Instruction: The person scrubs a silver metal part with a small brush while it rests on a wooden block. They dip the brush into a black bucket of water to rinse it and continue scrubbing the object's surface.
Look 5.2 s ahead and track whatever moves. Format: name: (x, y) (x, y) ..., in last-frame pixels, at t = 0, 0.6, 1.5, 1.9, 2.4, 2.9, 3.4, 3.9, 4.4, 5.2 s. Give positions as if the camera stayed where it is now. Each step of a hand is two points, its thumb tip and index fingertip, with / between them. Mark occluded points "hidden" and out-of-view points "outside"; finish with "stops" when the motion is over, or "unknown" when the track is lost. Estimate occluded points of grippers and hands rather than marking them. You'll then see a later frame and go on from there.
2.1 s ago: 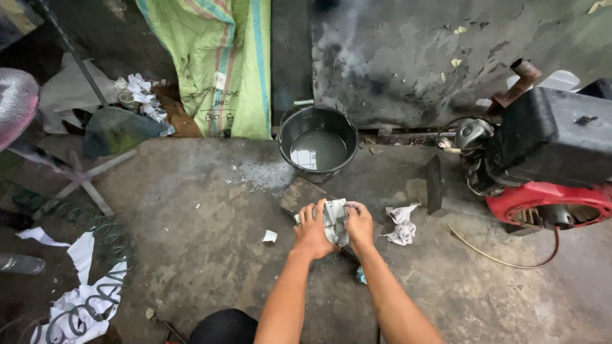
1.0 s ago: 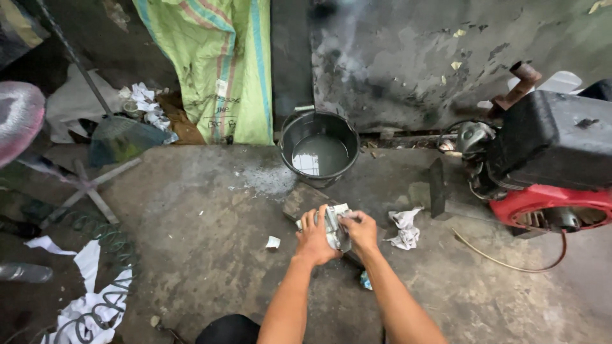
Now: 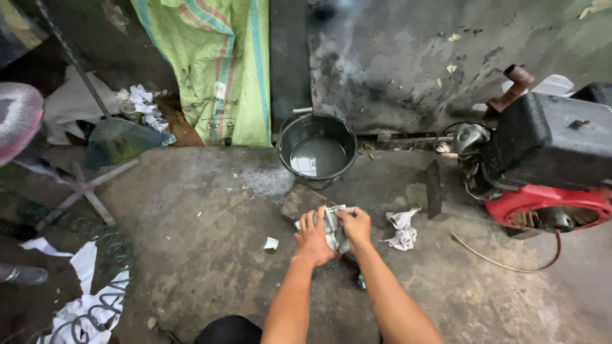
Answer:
small gray scrubbing brush: (340, 211) (341, 218) (344, 223) (344, 223) (345, 221) (348, 211) (348, 213) (346, 222) (346, 217) (347, 216)
right hand: (336, 211)/(339, 211) (334, 216)/(340, 216) (340, 223)/(344, 222) (339, 221)/(344, 222) (343, 217)/(347, 220) (345, 209)/(351, 213) (344, 211)/(350, 215) (342, 220)/(348, 222) (342, 213)/(346, 216) (345, 214)/(350, 220)

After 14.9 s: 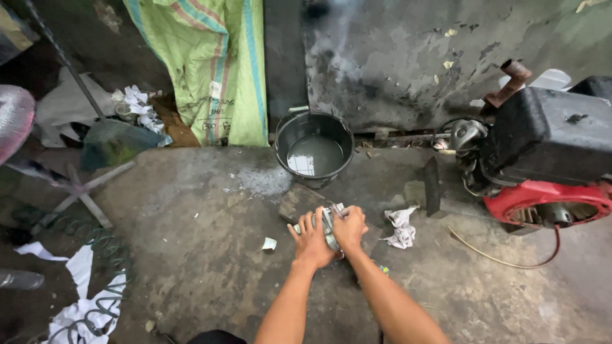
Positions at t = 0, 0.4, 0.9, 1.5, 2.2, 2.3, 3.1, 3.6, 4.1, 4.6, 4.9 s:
small gray scrubbing brush: (338, 210) (342, 211) (340, 221) (344, 218) (360, 223) (365, 235) (365, 232) (348, 216) stops
left hand: (338, 255)/(319, 208) (338, 255)/(318, 208) (332, 251)/(317, 209) (333, 254)/(318, 208) (339, 259)/(318, 208) (336, 260)/(319, 207) (306, 250)/(322, 206) (328, 240)/(325, 206) stops
right hand: (334, 211)/(341, 217) (337, 211)/(344, 217) (335, 220)/(342, 225) (339, 215)/(347, 223) (360, 226)/(361, 226) (364, 237)/(364, 234) (364, 234)/(362, 226) (343, 215)/(346, 208) (342, 214)/(343, 208) (343, 221)/(346, 215) (341, 217)/(343, 214)

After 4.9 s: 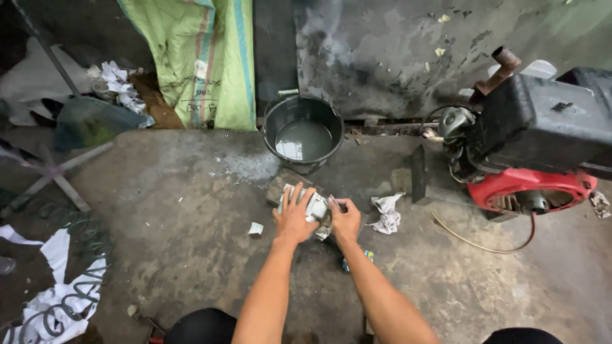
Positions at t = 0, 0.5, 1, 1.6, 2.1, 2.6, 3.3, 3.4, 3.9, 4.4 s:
silver metal engine cover: (307, 209) (309, 210) (309, 209) (309, 207) (307, 206) (306, 206) (312, 204) (313, 204) (315, 209) (320, 212)
small gray scrubbing brush: (335, 204) (333, 209) (337, 204) (336, 203) (336, 198) (339, 196) (366, 230) (363, 237) (357, 251) (363, 252)
left hand: (317, 224)/(315, 190) (317, 224)/(313, 187) (319, 222)/(313, 187) (320, 219)/(313, 186) (321, 220)/(313, 185) (321, 220)/(312, 186) (325, 213)/(310, 178) (324, 212)/(312, 174) (327, 215)/(308, 185) (307, 205)/(284, 191)
right hand: (330, 201)/(333, 199) (329, 206)/(333, 201) (334, 200)/(338, 203) (333, 200)/(339, 203) (335, 194)/(340, 200) (339, 192)/(343, 199) (369, 228)/(361, 230) (372, 235)/(364, 236) (364, 248)/(355, 248) (372, 248)/(365, 247)

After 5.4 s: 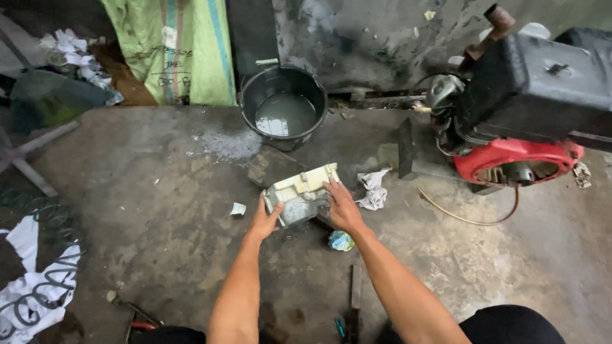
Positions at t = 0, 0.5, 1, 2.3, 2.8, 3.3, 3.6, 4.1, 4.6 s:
silver metal engine cover: (301, 195) (299, 189) (302, 191) (295, 177) stops
small gray scrubbing brush: (331, 186) (351, 179) (339, 183) (340, 178) (303, 115) hidden hidden hidden hidden
left hand: (283, 200)/(263, 191) (275, 193)/(262, 181) (279, 183)/(269, 182) (289, 167)/(267, 154) stops
right hand: (329, 198)/(323, 182) (352, 180)/(351, 172) (339, 183)/(335, 174) (340, 178)/(337, 173) (305, 117)/(305, 112) (280, 135)/(294, 128) (286, 128)/(293, 129) (295, 131)/(295, 129) (299, 147)/(298, 142)

